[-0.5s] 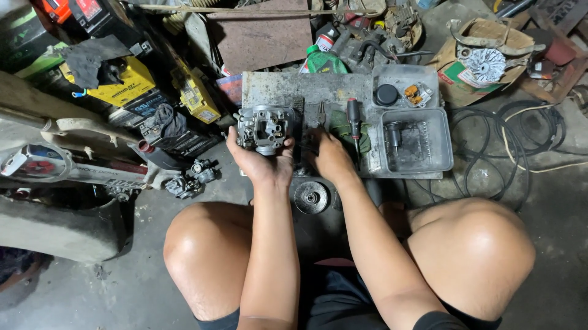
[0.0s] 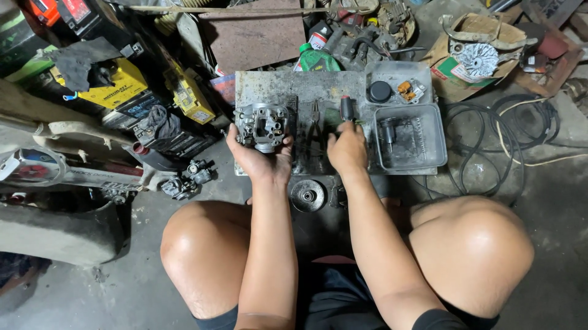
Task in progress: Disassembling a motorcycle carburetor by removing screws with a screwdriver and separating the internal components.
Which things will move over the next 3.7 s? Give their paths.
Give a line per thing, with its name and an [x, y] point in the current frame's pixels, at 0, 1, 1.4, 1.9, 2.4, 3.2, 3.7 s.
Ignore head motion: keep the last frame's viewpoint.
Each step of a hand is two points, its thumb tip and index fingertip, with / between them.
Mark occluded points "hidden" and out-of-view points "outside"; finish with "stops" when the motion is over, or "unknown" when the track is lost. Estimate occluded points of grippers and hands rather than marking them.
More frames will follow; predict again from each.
metal carburetor body: [263, 126] [282, 121] [280, 122] [273, 124] [272, 125] [283, 124] [308, 124]
black and red screwdriver: [348, 114] [349, 112] [320, 117] [309, 121] [311, 123] [311, 123] hidden
green cloth rag: [337, 123] [337, 123] [337, 123] [337, 123] [338, 121] [343, 122] [354, 132]
left hand: [224, 117]/[255, 116] [245, 108]/[275, 107] [243, 108]/[274, 108] [235, 113]/[266, 112] [236, 116]/[266, 114] [248, 111]/[275, 114] [288, 105]/[276, 121]
right hand: [331, 138]/[339, 133] [350, 144]/[353, 141] [328, 147]/[331, 144] [328, 145]/[326, 143] [331, 140]/[337, 133] [369, 103]/[364, 100] [380, 108]/[377, 104]

